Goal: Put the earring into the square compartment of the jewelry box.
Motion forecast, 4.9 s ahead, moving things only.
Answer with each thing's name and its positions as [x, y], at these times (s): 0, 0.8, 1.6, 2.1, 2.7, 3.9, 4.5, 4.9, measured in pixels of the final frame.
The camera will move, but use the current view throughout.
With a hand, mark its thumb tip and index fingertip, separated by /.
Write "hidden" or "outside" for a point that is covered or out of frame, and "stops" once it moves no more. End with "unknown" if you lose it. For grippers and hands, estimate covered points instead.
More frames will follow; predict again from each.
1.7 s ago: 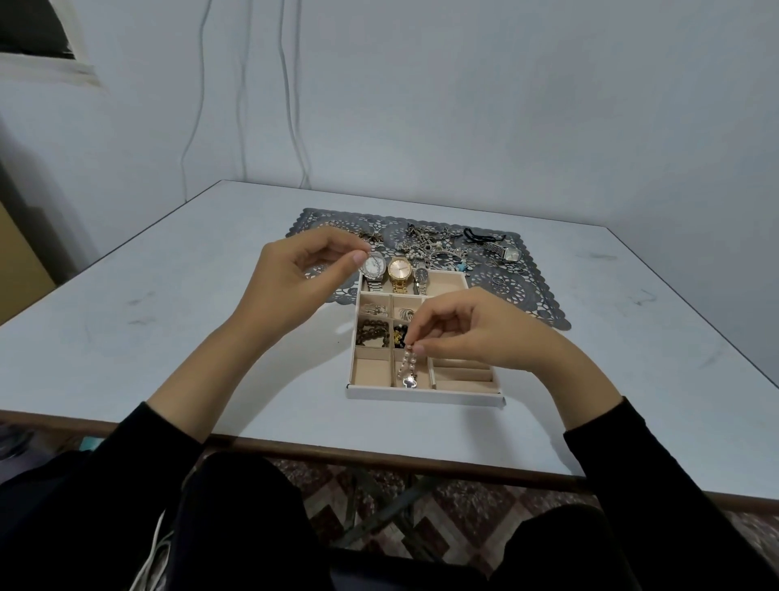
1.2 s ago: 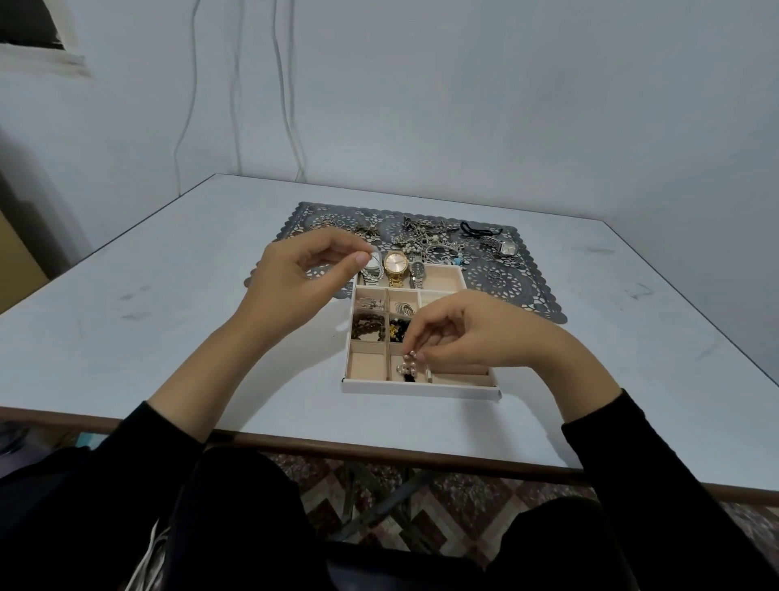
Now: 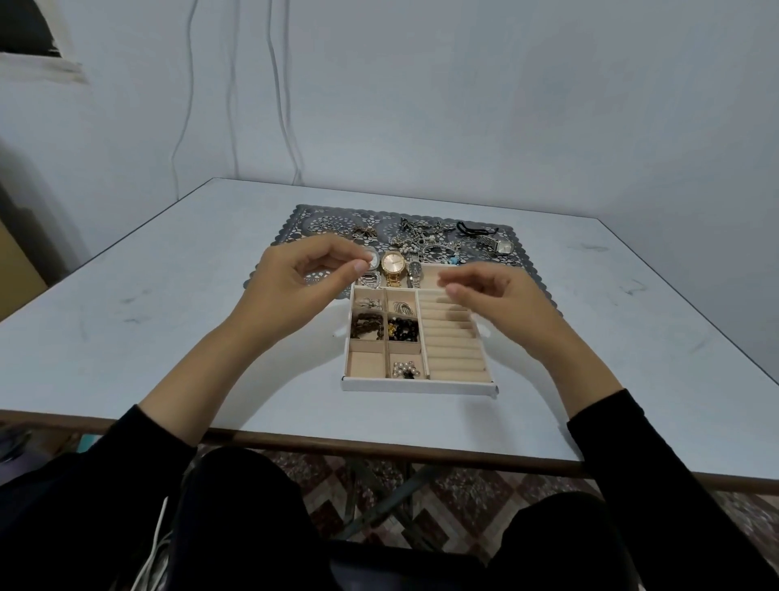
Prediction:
thin beaded bangle: [369, 274] [376, 340] [372, 362] [375, 364] [369, 368] stops
left hand: [362, 268]/[370, 258] [376, 329]/[384, 327] [374, 360]/[382, 355] [375, 367]/[382, 357] [357, 290]/[368, 286] [359, 232]/[357, 219] [365, 231]/[369, 227] [371, 234]/[374, 230]
right hand: [451, 292]/[440, 277] [492, 319]/[489, 308] [493, 318]/[490, 305] [491, 319]/[491, 304] [491, 312]/[492, 294] [446, 230]/[442, 229] [429, 233]/[428, 234] [435, 220]/[435, 218]

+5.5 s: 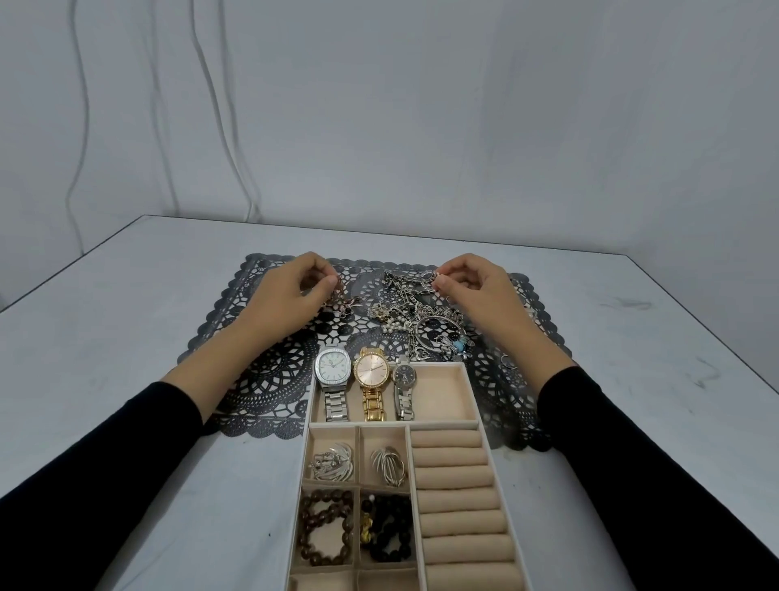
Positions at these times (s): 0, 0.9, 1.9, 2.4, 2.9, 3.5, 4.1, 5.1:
gold link chain bracelet: [342, 296] [339, 282] [317, 286] [314, 299] [308, 313] [309, 318] [315, 335] [346, 436]
thin silver bangle with flower: [427, 284] [435, 270] [419, 302] [396, 435] [386, 466] stops
left hand: [335, 279]/[337, 280] [336, 245]/[338, 240] [310, 227]/[310, 218] [306, 237]/[307, 226] [299, 251]/[302, 237] [299, 257]/[303, 244] [305, 269]/[309, 259] [343, 375]/[347, 364]
right hand: [437, 279]/[438, 275] [443, 269]/[446, 261] [429, 296]/[424, 276] [405, 427]/[393, 404] [383, 456]/[377, 440] [378, 454]/[367, 438] [384, 436]/[374, 425] [512, 429]/[503, 414]

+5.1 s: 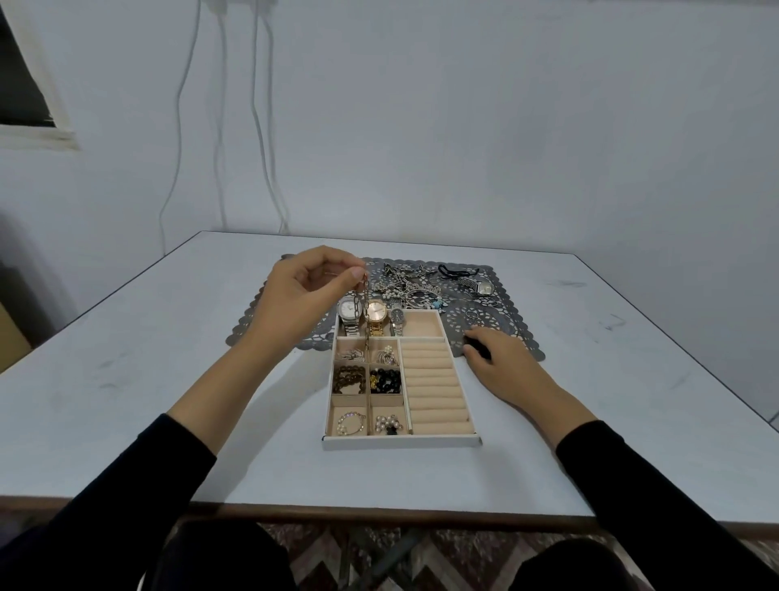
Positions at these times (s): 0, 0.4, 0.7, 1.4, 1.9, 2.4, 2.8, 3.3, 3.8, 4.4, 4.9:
gold link chain bracelet: [362, 310] [350, 321] [354, 336] [346, 349] [350, 356] stops
left hand: [360, 274]/[362, 267] [345, 290]/[348, 282] [352, 311]/[356, 304] [345, 331]/[350, 322] [350, 344]/[358, 333] [322, 303]/[328, 298] [329, 307]/[329, 291] [352, 298]/[355, 276] [373, 289]/[382, 278] [372, 286]/[378, 280] [372, 289]/[374, 284]
right hand: [467, 345]/[463, 340] [466, 345]/[463, 336] [467, 344]/[464, 335] [466, 346]/[464, 334] [466, 346]/[463, 335] [474, 327]/[472, 317] [465, 312]/[462, 299] [430, 286]/[428, 281] [417, 276]/[412, 275] [398, 283]/[393, 282] [384, 283]/[378, 281]

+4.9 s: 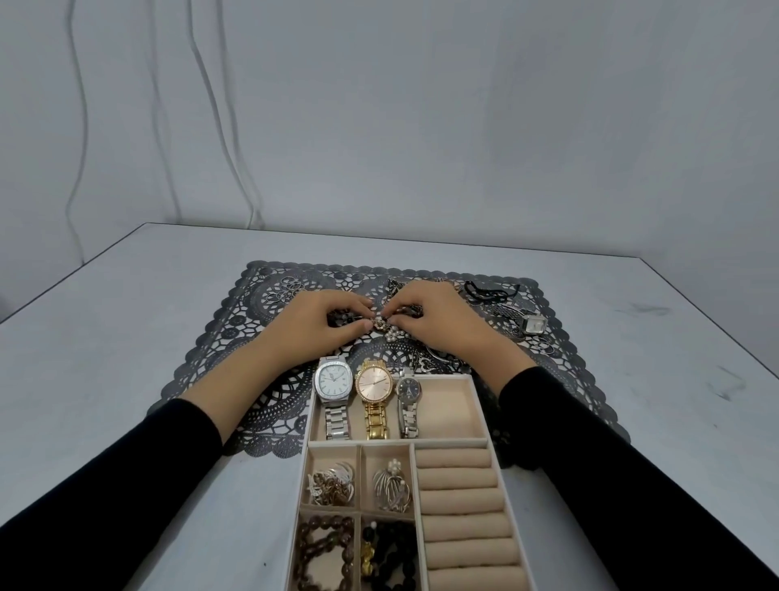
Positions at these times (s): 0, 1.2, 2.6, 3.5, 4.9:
fine silver chain with pale blue charm: hidden [418, 281] [432, 264] outside outside
gold bracelet with small stones: [379, 325] [356, 311] [327, 312] [306, 415] [317, 437]
left hand: [371, 325]/[375, 316] [360, 292]/[363, 287] [314, 280]/[319, 269] [280, 419]/[286, 403] [295, 436]/[302, 416]
right hand: [389, 316]/[381, 311] [423, 271]/[420, 263] [440, 220]/[437, 203] [416, 575]/[393, 522] outside

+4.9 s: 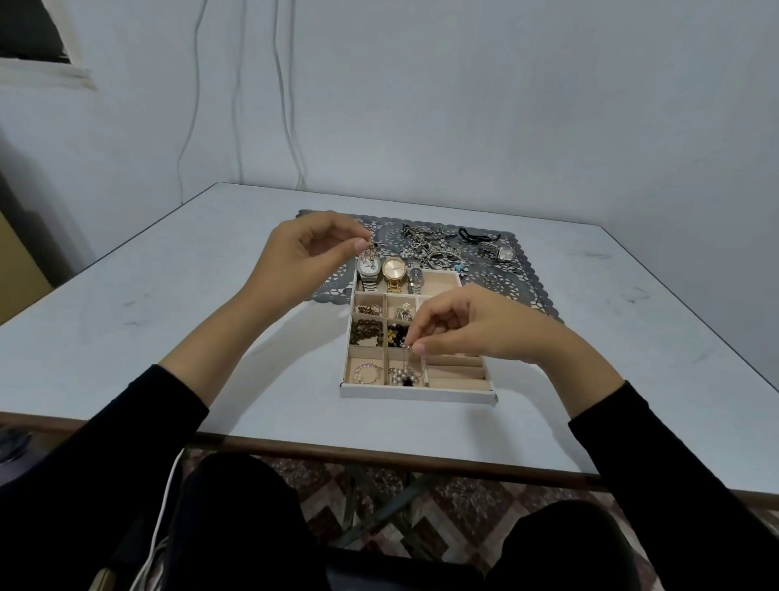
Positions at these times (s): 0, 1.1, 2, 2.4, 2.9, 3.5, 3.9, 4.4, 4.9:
gold bracelet with small stones: [370, 257] [372, 276] [372, 357] [368, 371] stops
left hand: [363, 245]/[366, 237] [367, 266]/[373, 259] [368, 342]/[374, 335] [365, 358]/[377, 348] [355, 318]/[362, 295] [345, 272]/[346, 254] [369, 257]/[376, 240] [407, 250]/[415, 239] [402, 247]/[409, 244]
right hand: [412, 348]/[407, 343] [445, 312]/[438, 300] [491, 326]/[488, 312] [490, 325]/[488, 310] [490, 325]/[488, 312] [473, 282]/[474, 275] [454, 251]/[454, 245] [428, 236]/[425, 234] [422, 239]/[418, 238]

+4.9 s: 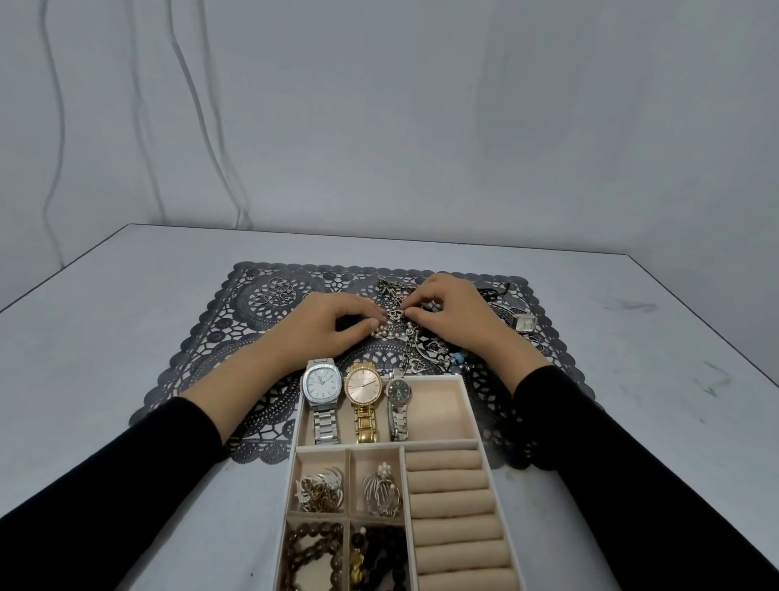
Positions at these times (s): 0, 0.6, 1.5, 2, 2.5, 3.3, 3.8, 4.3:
silver bracelet with white beads: hidden [382, 330] [366, 303] [358, 281] [359, 278] [314, 333] [297, 426] outside
small silver hoop: hidden hidden [410, 287] [419, 264] [416, 262] [422, 294] [432, 358] [462, 402]
left hand: [377, 325]/[388, 317] [375, 330]/[380, 322] [365, 291]/[370, 283] [354, 265]/[356, 257] [350, 257]/[355, 246] [306, 298]/[308, 280] [280, 397]/[286, 376] outside/[283, 566]
right hand: [406, 309]/[400, 306] [400, 308]/[395, 304] [409, 283]/[411, 285] [423, 268]/[424, 263] [421, 268]/[420, 259] [432, 303]/[429, 289] [446, 371]/[441, 352] [474, 412]/[466, 385]

